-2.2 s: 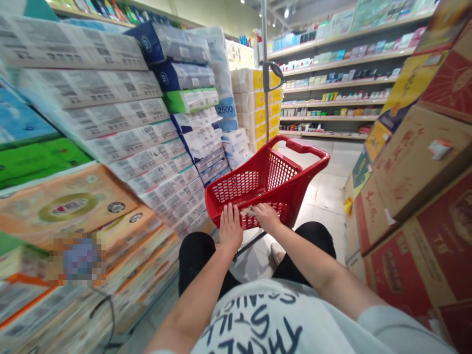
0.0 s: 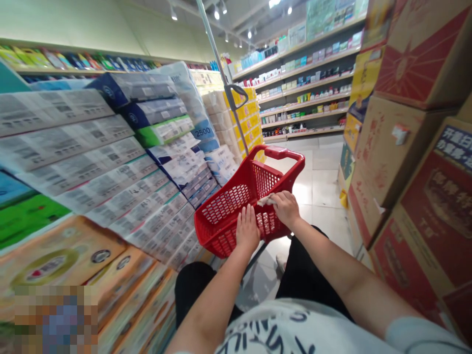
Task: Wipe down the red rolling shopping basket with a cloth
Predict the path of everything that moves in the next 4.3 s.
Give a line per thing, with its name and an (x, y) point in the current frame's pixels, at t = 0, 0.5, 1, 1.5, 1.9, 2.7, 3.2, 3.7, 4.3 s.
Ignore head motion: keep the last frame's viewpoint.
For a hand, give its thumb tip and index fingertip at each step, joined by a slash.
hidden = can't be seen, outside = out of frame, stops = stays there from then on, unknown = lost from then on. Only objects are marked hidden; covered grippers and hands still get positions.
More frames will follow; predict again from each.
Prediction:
small grayish-white cloth: (265, 201) (270, 222) (246, 225) (237, 238) (223, 237) (225, 242) (221, 231) (234, 229) (244, 213)
left hand: (256, 228)/(252, 208) (252, 231)/(249, 212) (234, 244)/(231, 224) (222, 252)/(217, 233) (216, 255)/(217, 235) (218, 254)/(216, 235) (219, 255)/(216, 235) (219, 254)/(216, 234) (222, 252)/(216, 234)
right hand: (275, 205)/(272, 201) (274, 216)/(271, 218) (254, 226)/(249, 226) (239, 236)/(236, 237) (224, 246)/(221, 244) (229, 248)/(227, 245) (223, 230)/(219, 228) (238, 230)/(234, 229) (250, 211)/(244, 211)

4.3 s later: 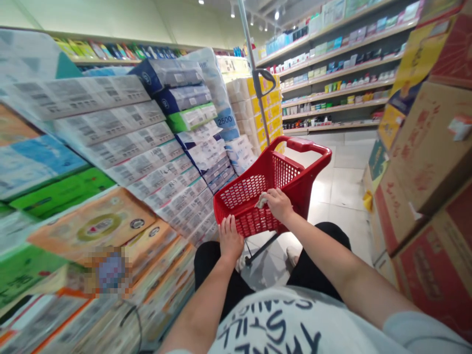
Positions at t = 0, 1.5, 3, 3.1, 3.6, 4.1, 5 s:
small grayish-white cloth: (262, 201) (276, 212) (245, 221) (242, 220) (243, 228) (257, 231) (260, 214)
right hand: (268, 199)/(262, 199) (281, 210)/(278, 208) (249, 222)/(244, 220) (247, 222)/(243, 220) (244, 230)/(241, 228) (256, 231)/(253, 231) (264, 211)/(261, 210)

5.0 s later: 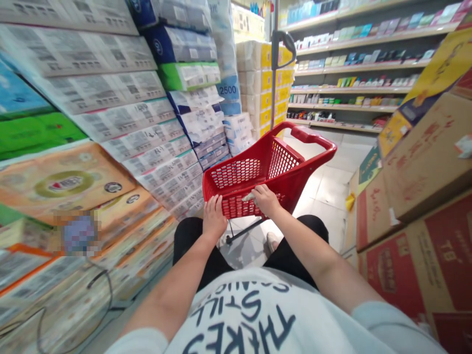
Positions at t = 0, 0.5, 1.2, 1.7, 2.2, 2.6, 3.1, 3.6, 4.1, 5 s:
small grayish-white cloth: (249, 198) (255, 197) (262, 197) (250, 192) (243, 206) (240, 215) (233, 214) (227, 210) (249, 208) (276, 200)
right hand: (254, 195)/(251, 194) (260, 195)/(255, 193) (269, 199)/(261, 194) (254, 196)/(249, 194) (250, 206)/(244, 204) (241, 212)/(236, 212) (234, 215)/(230, 214) (230, 209)/(228, 209) (252, 206)/(249, 204) (282, 199)/(279, 194)

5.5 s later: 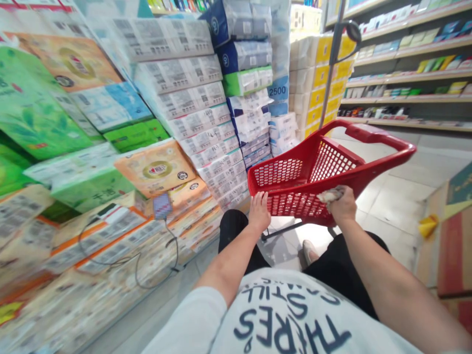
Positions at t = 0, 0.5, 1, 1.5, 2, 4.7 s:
small grayish-white cloth: (330, 196) (331, 190) (294, 203) (281, 211) (271, 209) hidden
right hand: (334, 199)/(338, 188) (324, 190)/(331, 189) (296, 204)/(295, 198) (284, 208)/(278, 207) (272, 211)/(268, 211) unknown

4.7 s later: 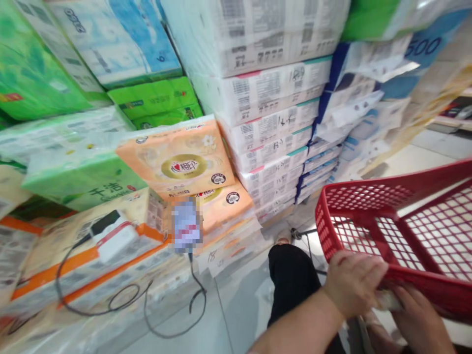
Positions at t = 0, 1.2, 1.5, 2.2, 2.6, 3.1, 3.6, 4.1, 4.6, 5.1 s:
small grayish-white cloth: hidden (407, 280) (387, 269) (372, 266) (359, 263) (361, 269) (377, 277) (387, 271) (393, 264) (410, 277)
left hand: (383, 292)/(385, 270) (368, 265)/(380, 250) (365, 264)/(377, 251) (361, 260)/(376, 248) (355, 259)/(373, 246) (356, 261)/(374, 247) stops

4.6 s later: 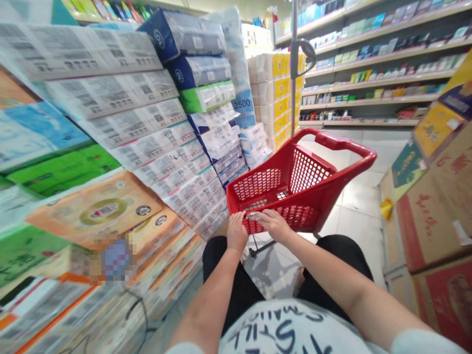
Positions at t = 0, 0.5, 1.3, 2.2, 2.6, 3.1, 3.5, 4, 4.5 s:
small grayish-white cloth: (254, 215) (261, 218) (254, 217) (251, 228) (251, 229) (256, 217) (267, 225) (274, 221) (280, 221)
right hand: (261, 223)/(255, 221) (265, 223)/(259, 223) (262, 221)/(254, 220) (254, 235)/(250, 235) (253, 235)/(250, 235) (261, 226)/(256, 225) (268, 224)/(263, 225) (278, 227)/(273, 228) (288, 222)/(284, 225)

